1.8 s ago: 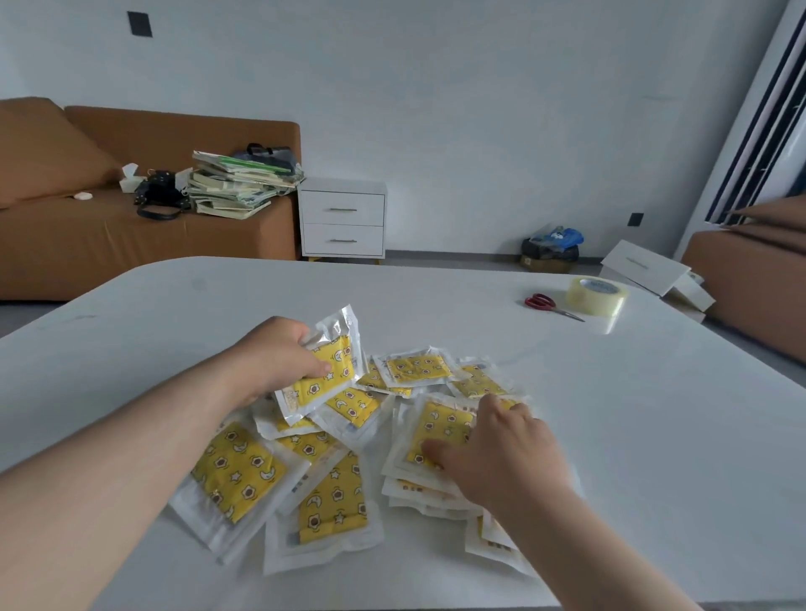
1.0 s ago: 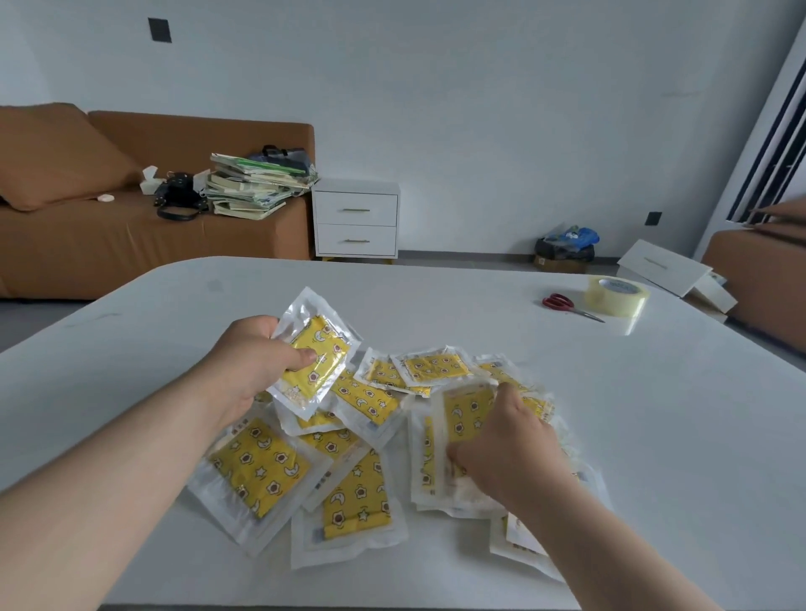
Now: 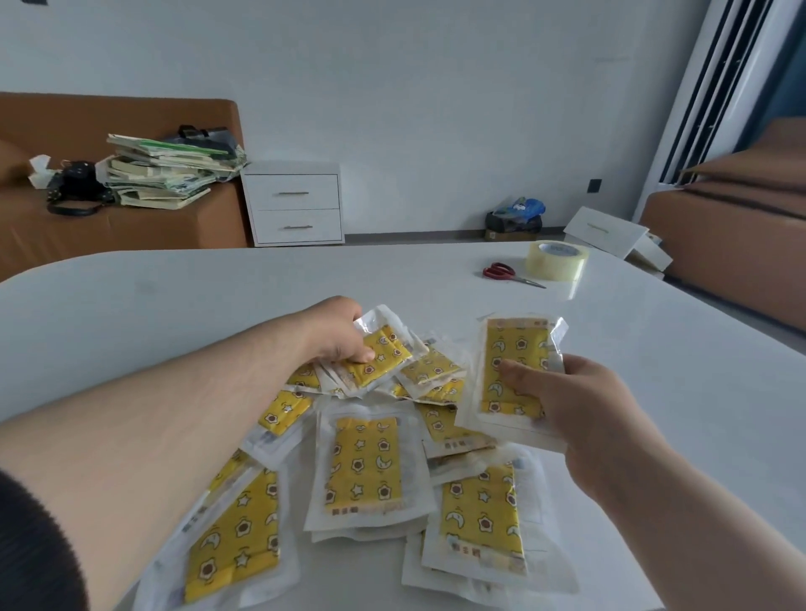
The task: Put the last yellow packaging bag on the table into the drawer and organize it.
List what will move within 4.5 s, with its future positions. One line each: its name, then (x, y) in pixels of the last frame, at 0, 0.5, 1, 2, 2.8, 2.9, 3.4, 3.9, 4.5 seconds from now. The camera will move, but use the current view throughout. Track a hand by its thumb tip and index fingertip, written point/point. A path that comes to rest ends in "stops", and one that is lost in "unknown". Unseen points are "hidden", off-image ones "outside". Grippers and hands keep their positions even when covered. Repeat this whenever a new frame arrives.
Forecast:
yellow patterned packet bunch: (379, 353) (382, 346) (327, 266) (148, 388) (210, 440) (238, 511) outside outside outside
yellow patterned packet bunch: (515, 368) (506, 369) (490, 349) (333, 456) (464, 452) (524, 511) outside outside outside
left hand: (375, 355)/(362, 330) (376, 345)/(362, 294) (334, 270)/(309, 249) (149, 398)/(158, 378) (193, 446)/(246, 403) (219, 574)/(290, 451) outside outside outside
right hand: (492, 366)/(504, 362) (487, 366)/(496, 361) (485, 359)/(495, 348) (351, 453)/(375, 442) (472, 486)/(455, 425) (546, 572)/(510, 481) outside outside outside

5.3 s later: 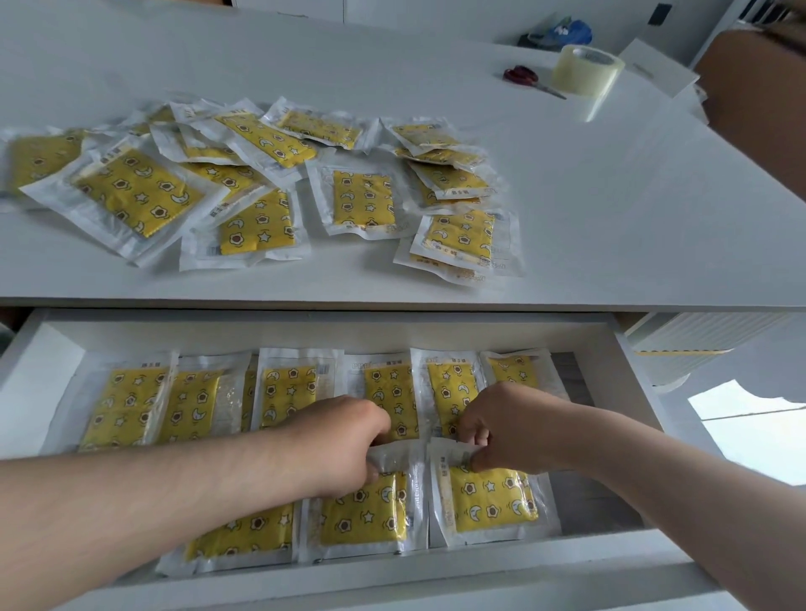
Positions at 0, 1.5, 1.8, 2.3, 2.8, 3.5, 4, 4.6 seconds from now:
left hand: (380, 461)/(387, 445) (380, 527)/(432, 468) (386, 514)/(430, 469) (382, 510)/(397, 465) (411, 389)/(408, 370) (289, 62)/(282, 60) (344, 130)/(345, 98) (352, 143)/(336, 114)
right hand: (464, 463)/(451, 440) (542, 466)/(545, 470) (541, 468)/(547, 471) (475, 505)/(455, 467) (504, 387)/(511, 392) (443, 79)/(445, 83) (440, 93)/(451, 100) (414, 130)/(453, 122)

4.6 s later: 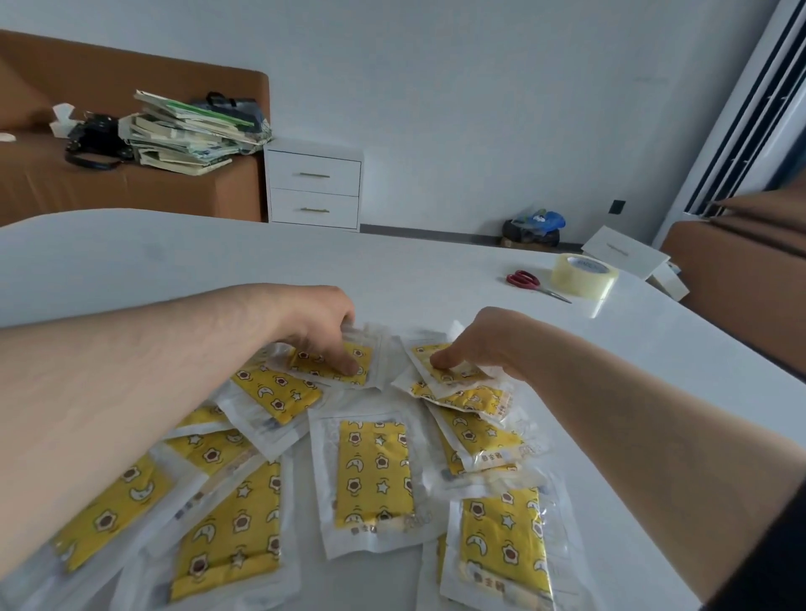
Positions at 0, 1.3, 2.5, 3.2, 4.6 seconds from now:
yellow patterned packet bunch: (331, 360) (247, 350) (259, 384) (266, 295) outside
yellow patterned packet bunch: (448, 364) (447, 382) (451, 385) (462, 324) outside
left hand: (363, 373)/(347, 342) (277, 362)/(271, 337) (281, 405)/(286, 363) (298, 289)/(300, 277) outside
right hand: (430, 362)/(468, 343) (436, 384)/(439, 366) (435, 388)/(447, 356) (458, 321)/(447, 314) outside

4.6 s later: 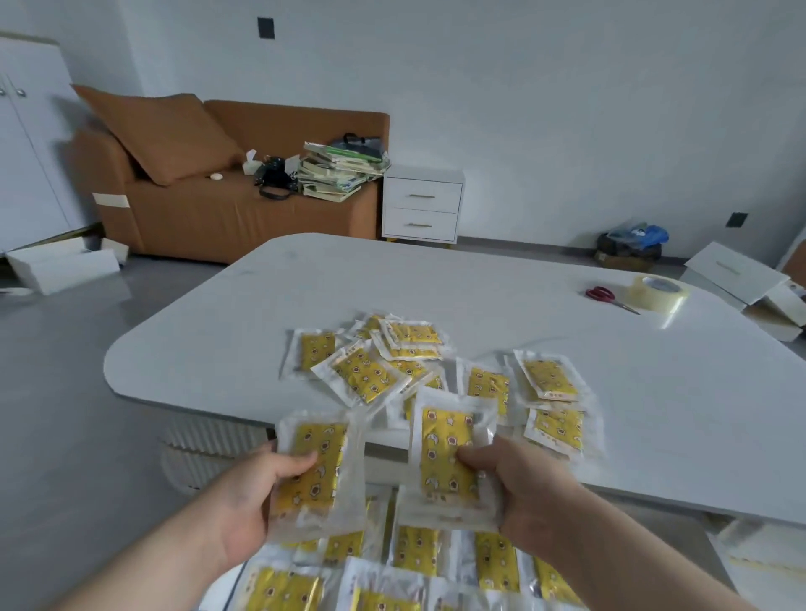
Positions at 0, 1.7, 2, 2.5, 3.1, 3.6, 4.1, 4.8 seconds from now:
yellow patterned packet bunch: (312, 469) (314, 515) (315, 514) (307, 522) (307, 521) stops
yellow patterned packet bunch: (447, 456) (362, 522) (361, 521) (359, 525) stops
left hand: (326, 471)/(329, 450) (294, 503)/(290, 476) (302, 497)/(289, 462) (310, 540)/(340, 467) (311, 542)/(338, 472) (319, 530)/(333, 475) (317, 522)/(333, 473) (316, 520)/(329, 485)
right hand: (449, 468)/(448, 450) (378, 508)/(373, 502) (387, 508)/(379, 500) (371, 548)/(366, 510) (354, 568)/(368, 521) (350, 527)/(355, 492) (352, 528)/(351, 487) (355, 519)/(352, 497)

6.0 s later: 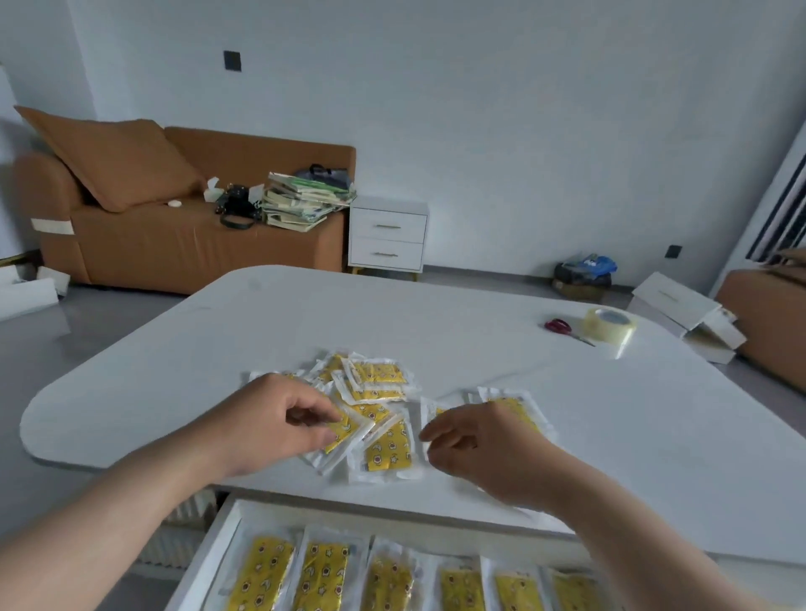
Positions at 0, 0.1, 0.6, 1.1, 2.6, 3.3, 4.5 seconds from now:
yellow patterned packet bunch: (338, 430) (338, 430) (331, 427) (329, 428) (349, 377) (348, 404) (389, 364)
yellow patterned packet bunch: (441, 416) (441, 416) (441, 416) (441, 416) (440, 435) (519, 400) (520, 401)
left hand: (334, 440)/(343, 427) (350, 425)/(358, 407) (344, 432)/(367, 405) (334, 444)/(366, 390) (350, 376)/(348, 371) (352, 405)/(336, 403) (401, 367)/(400, 353)
right hand: (434, 457)/(422, 451) (449, 425)/(436, 415) (446, 420)/(434, 412) (452, 410)/(460, 411) (432, 435)/(443, 421) (513, 390)/(525, 386) (512, 393)/(523, 394)

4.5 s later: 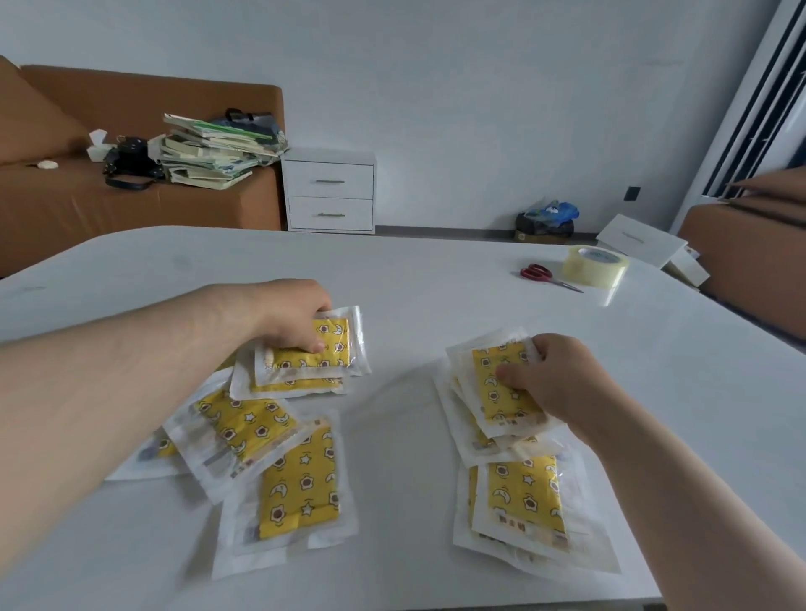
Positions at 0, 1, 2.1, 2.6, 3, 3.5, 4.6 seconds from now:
yellow patterned packet bunch: (311, 344) (264, 313) outside outside outside outside outside
yellow patterned packet bunch: (506, 380) (500, 368) outside outside outside outside outside
left hand: (329, 346)/(327, 325) (280, 311)/(282, 299) outside outside outside outside outside
right hand: (492, 368)/(508, 367) (491, 347)/(497, 330) outside outside outside outside outside/(446, 580)

